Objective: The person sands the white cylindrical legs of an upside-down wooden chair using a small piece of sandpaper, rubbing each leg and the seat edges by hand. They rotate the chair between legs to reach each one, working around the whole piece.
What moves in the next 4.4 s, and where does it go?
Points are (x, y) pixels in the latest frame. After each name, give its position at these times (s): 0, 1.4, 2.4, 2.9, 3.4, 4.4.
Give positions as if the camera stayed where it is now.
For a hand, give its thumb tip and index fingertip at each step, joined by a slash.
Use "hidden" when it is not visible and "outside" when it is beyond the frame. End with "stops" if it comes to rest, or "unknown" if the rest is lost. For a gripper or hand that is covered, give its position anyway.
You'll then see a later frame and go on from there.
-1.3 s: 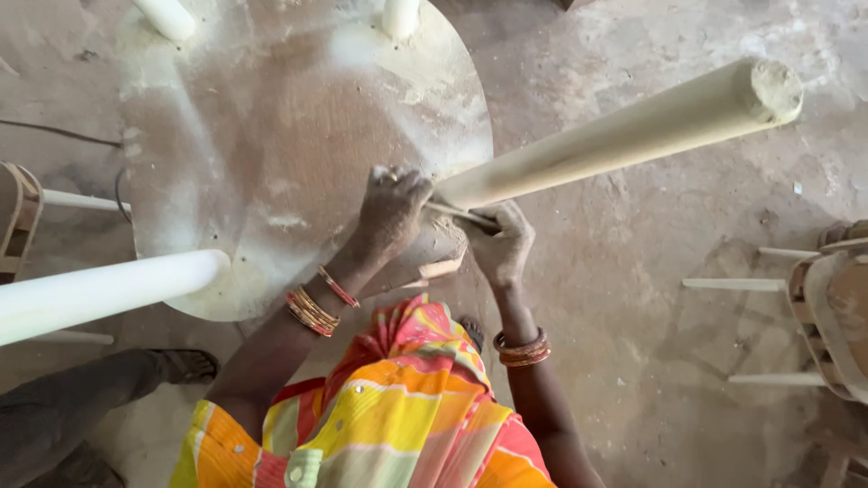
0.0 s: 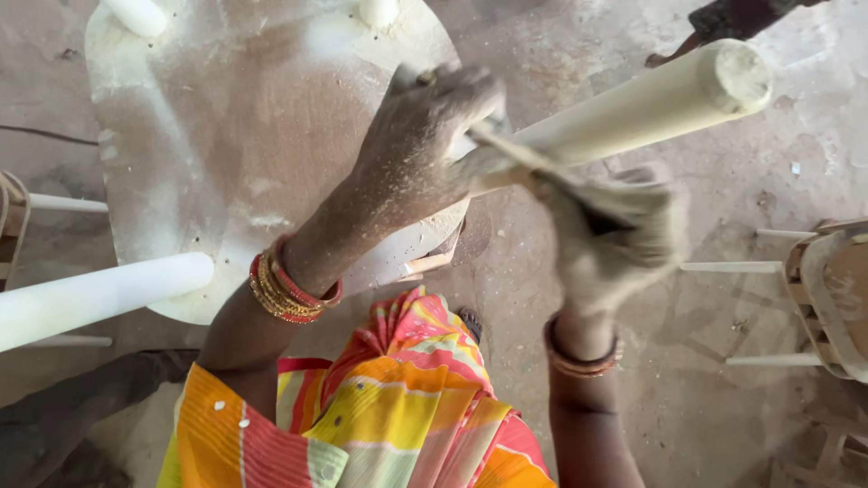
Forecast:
small folded piece of sandpaper: (526, 157) (476, 174) (559, 123) (674, 58) (495, 145) (435, 175)
left hand: (507, 165)/(479, 129) (465, 181)/(451, 154) (554, 134)/(527, 115) (692, 75)/(649, 37) (484, 154)/(460, 145) (424, 181)/(399, 187)
right hand: (542, 180)/(589, 190) (488, 188)/(521, 182) (568, 143)/(610, 129) (676, 88)/(744, 52) (495, 153)/(520, 133) (446, 169)/(464, 154)

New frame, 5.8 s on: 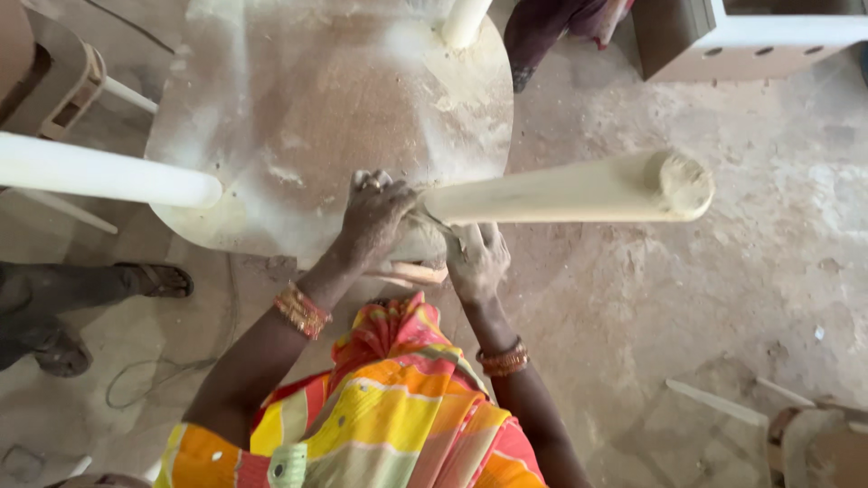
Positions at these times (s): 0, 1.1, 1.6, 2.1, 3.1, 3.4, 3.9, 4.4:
small folded piece of sandpaper: (437, 224) (603, 344) (557, 241) (432, 223) (420, 203) (420, 202) (415, 190) (413, 190)
left hand: (418, 220)/(414, 198) (426, 255)/(371, 197) (409, 232)/(355, 197) (450, 228)/(387, 213) (413, 216)/(407, 207) (414, 212)/(404, 201) (411, 197)/(399, 191) (407, 200)/(391, 196)
right hand: (449, 229)/(457, 221) (602, 358)/(616, 353) (566, 250)/(571, 239) (457, 202)/(445, 202) (433, 187)/(431, 188) (432, 186)/(427, 190) (425, 176)/(426, 178) (412, 172)/(405, 171)

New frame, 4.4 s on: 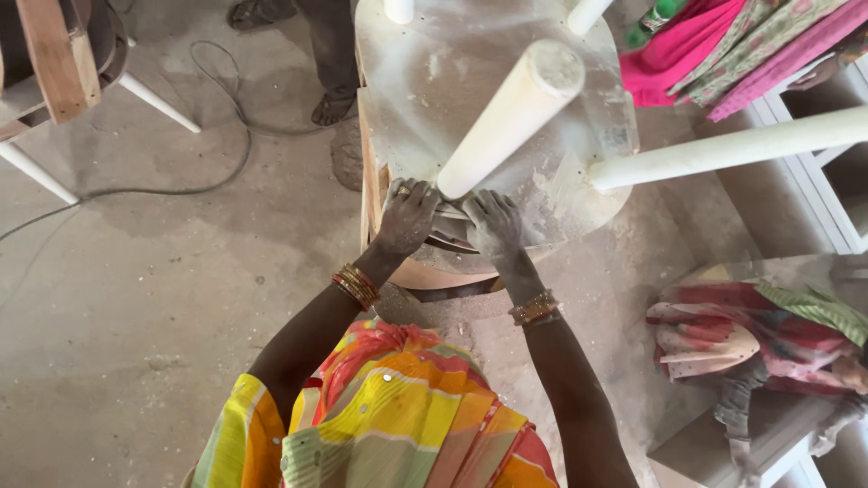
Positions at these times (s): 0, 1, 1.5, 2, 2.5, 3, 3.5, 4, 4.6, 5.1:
small folded piece of sandpaper: (453, 209) (430, 212) (441, 213) (430, 218) (436, 210) (438, 211) (438, 212) (439, 212) (450, 220) (447, 220)
left hand: (442, 201)/(442, 183) (418, 197)/(418, 190) (428, 205)/(419, 196) (411, 214)/(404, 201) (414, 212)/(406, 211) (417, 212)/(408, 213) (424, 206)/(413, 209) (430, 206)/(418, 199) (441, 209)/(428, 200) (438, 213)/(434, 204)
right hand: (469, 208)/(467, 198) (447, 218)/(452, 220) (460, 207)/(470, 207) (452, 210)/(464, 215) (441, 204)/(467, 205) (454, 207)/(465, 204) (458, 202)/(467, 205) (455, 214)/(466, 210) (448, 219)/(480, 191) (460, 219)/(480, 194)

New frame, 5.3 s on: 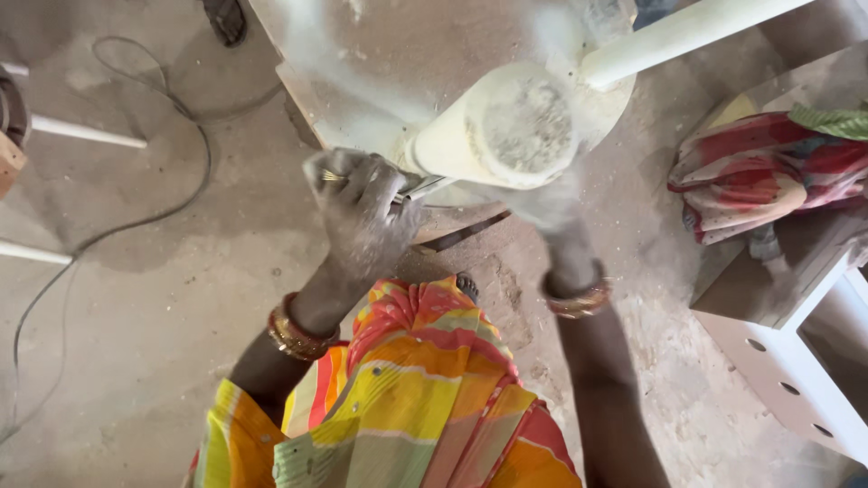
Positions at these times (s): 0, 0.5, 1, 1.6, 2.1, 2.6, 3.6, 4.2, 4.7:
small folded piece of sandpaper: (429, 187) (427, 174) (419, 178) (413, 175) (430, 174) (425, 179) (593, 132) (592, 113) (591, 123)
left hand: (422, 183)/(401, 184) (410, 175)/(396, 165) (399, 181)/(388, 169) (389, 166)/(382, 166) (415, 171)/(395, 175) (405, 177)/(397, 160) (515, 207)/(511, 167) (512, 210)/(503, 161) (509, 207)/(499, 164)
right hand: (477, 167)/(498, 138) (435, 170)/(431, 145) (430, 157)/(449, 126) (434, 166)/(440, 170) (441, 153)/(456, 156) (449, 164)/(436, 146) (584, 147)/(613, 148) (595, 99)/(614, 79) (584, 126)/(623, 108)

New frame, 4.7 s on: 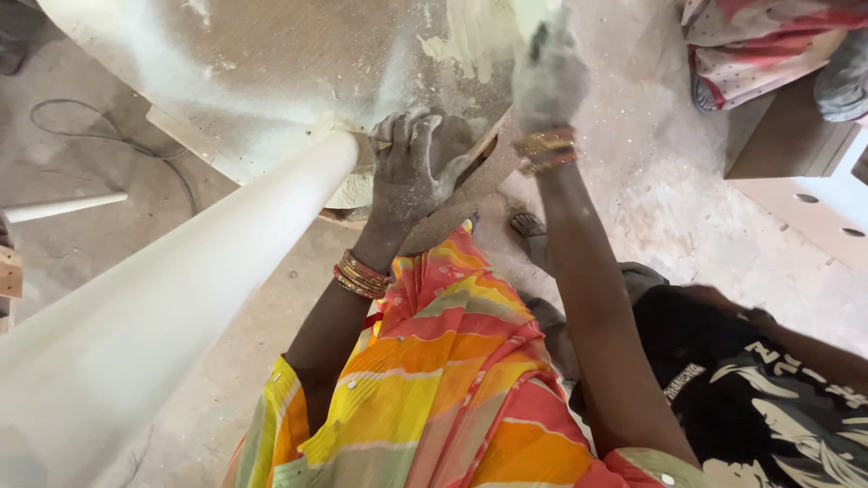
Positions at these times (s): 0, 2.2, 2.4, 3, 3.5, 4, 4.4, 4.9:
small folded piece of sandpaper: (534, 24) hidden hidden hidden (519, 9) (508, 10) outside outside
left hand: (464, 157)/(436, 116) (466, 156)/(438, 121) (463, 152)/(436, 115) (467, 150)/(439, 115) (460, 129)/(437, 99) outside outside (496, 14)/outside

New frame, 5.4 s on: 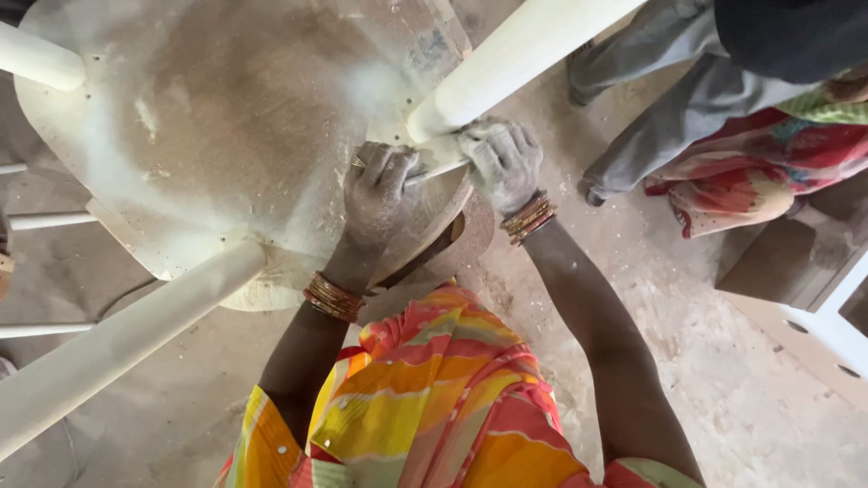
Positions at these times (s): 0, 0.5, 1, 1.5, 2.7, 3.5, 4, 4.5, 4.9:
small folded piece of sandpaper: (439, 163) (419, 127) (430, 129) (428, 130) (437, 236) (316, 222) (288, 209) (307, 206) (344, 172)
left hand: (421, 154)/(410, 155) (411, 115)/(410, 95) (427, 116)/(422, 100) (419, 113)/(416, 96) (423, 246)/(418, 219) (177, 376)/(176, 362) outside (116, 188)/(30, 171) (264, 229)/(199, 200)
right hand: (469, 144)/(467, 143) (443, 155)/(437, 140) (453, 158)/(443, 137) (441, 159)/(429, 129) (447, 251)/(434, 212) (338, 246)/(323, 209) (290, 239)/(255, 197) (312, 235)/(298, 168) (345, 207)/(349, 150)

